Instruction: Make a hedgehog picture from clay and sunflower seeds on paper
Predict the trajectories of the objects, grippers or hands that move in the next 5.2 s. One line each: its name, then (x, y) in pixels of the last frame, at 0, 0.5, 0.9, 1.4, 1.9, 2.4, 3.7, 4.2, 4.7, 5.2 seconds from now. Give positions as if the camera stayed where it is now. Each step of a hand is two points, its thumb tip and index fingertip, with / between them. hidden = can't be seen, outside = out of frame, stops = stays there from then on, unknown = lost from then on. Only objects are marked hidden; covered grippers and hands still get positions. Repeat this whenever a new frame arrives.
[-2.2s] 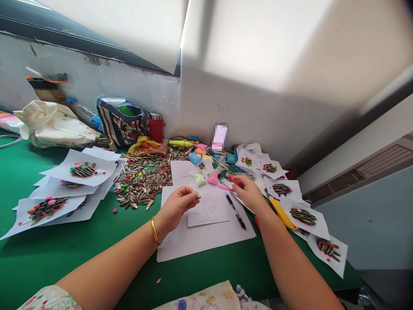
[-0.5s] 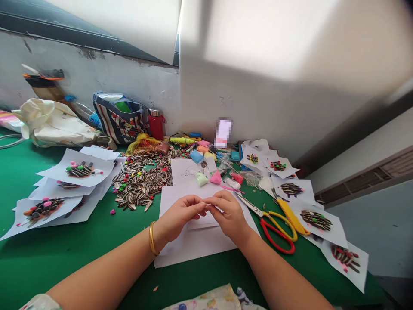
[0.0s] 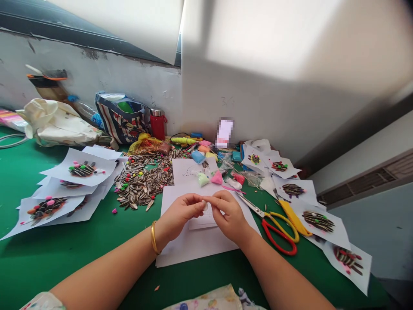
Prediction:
left hand: (207, 203)/(206, 204) (208, 205)/(205, 203) (208, 204)/(206, 195) (209, 205)/(205, 207) (208, 205)/(205, 205) (192, 205)/(198, 207) (202, 215)/(200, 213) (201, 213)/(204, 207) (202, 213)/(204, 209) (199, 213)/(201, 206)
right hand: (215, 205)/(203, 197) (208, 205)/(211, 210) (208, 204)/(211, 209) (209, 203)/(209, 208) (210, 202)/(207, 202) (203, 210)/(200, 211) (206, 206)/(204, 209) (213, 209)/(206, 207) (214, 214)/(201, 207) (214, 214)/(202, 208)

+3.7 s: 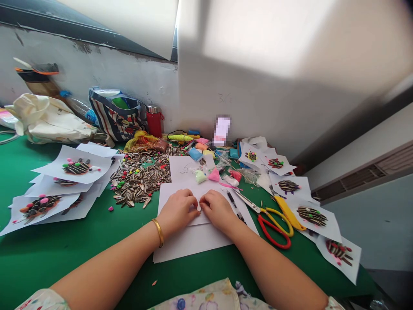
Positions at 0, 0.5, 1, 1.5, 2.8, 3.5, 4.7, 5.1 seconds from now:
left hand: (198, 212)/(197, 210) (198, 209)/(201, 204) (198, 210)/(201, 205) (196, 209)/(198, 203) (193, 212)/(199, 208) (191, 219)/(199, 209) (191, 214)/(202, 211) (190, 214)/(201, 210)
right hand: (203, 203)/(201, 206) (210, 205)/(202, 203) (210, 211)/(198, 204) (210, 210)/(199, 204) (211, 212)/(198, 206) (211, 213)/(199, 210) (211, 210)/(200, 204) (211, 209)/(200, 201)

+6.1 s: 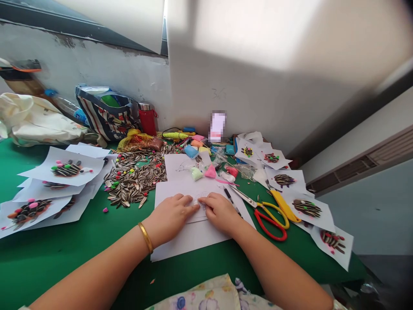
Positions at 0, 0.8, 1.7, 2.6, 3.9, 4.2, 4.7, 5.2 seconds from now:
left hand: (189, 213)/(200, 208) (190, 217)/(200, 212) (197, 208)/(191, 206) (198, 208)/(192, 207) (188, 211)/(189, 207) stops
right hand: (208, 206)/(197, 200) (209, 206)/(198, 201) (208, 212)/(195, 207) (210, 212)/(196, 208) (207, 216)/(192, 211) stops

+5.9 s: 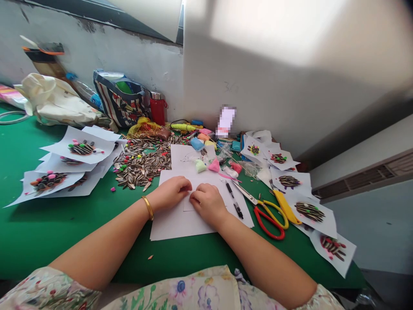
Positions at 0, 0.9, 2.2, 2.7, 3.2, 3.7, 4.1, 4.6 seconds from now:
right hand: (192, 197)/(191, 199) (199, 198)/(193, 197) (198, 205)/(188, 201) (199, 204)/(189, 199) (200, 202)/(193, 199) stops

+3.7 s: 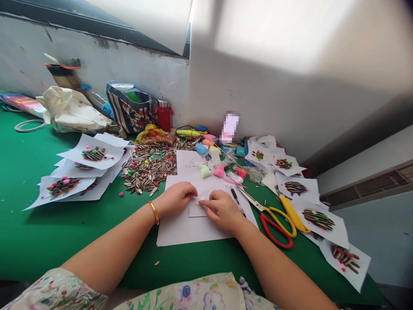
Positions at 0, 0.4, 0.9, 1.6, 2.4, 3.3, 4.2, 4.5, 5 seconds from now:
left hand: (191, 195)/(196, 198) (191, 195)/(196, 198) (191, 195)/(196, 198) (190, 210)/(203, 204) (190, 199)/(198, 200) (187, 200)/(198, 205) (191, 197)/(198, 195) stops
right hand: (206, 207)/(198, 204) (206, 206)/(199, 203) (208, 206)/(199, 202) (212, 200)/(203, 194) (205, 211)/(195, 203) (205, 211)/(197, 209) (198, 202)/(198, 203) (203, 203)/(203, 201) (202, 203)/(207, 201)

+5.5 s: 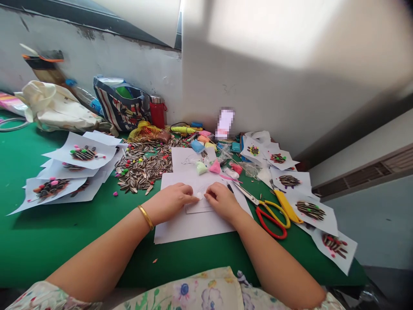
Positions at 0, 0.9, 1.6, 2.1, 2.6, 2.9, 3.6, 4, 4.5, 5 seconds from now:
small clear bag of white clay: (231, 173) (231, 173) (231, 173) (231, 173) (233, 169) (227, 173) (208, 184) (230, 179) stops
small clear bag of dark clay: hidden hidden (226, 158) (226, 158) (226, 158) (226, 158) (226, 158) (226, 158) (226, 158) (215, 168)
left hand: (186, 200)/(201, 203) (192, 200)/(203, 196) (197, 210)/(200, 180) (204, 200)/(202, 189) (198, 181)/(195, 192) (203, 179)/(201, 176) (200, 182)/(205, 182) (198, 185)/(203, 177) (196, 186)/(199, 177) (196, 182)/(197, 173)
right hand: (207, 194)/(208, 197) (208, 196)/(207, 198) (224, 180)/(222, 180) (205, 191)/(208, 191) (233, 173)/(236, 172) (232, 176)/(229, 172) (211, 190)/(209, 185) (232, 182)/(230, 178) (234, 158)/(236, 157) (225, 162)/(223, 164)

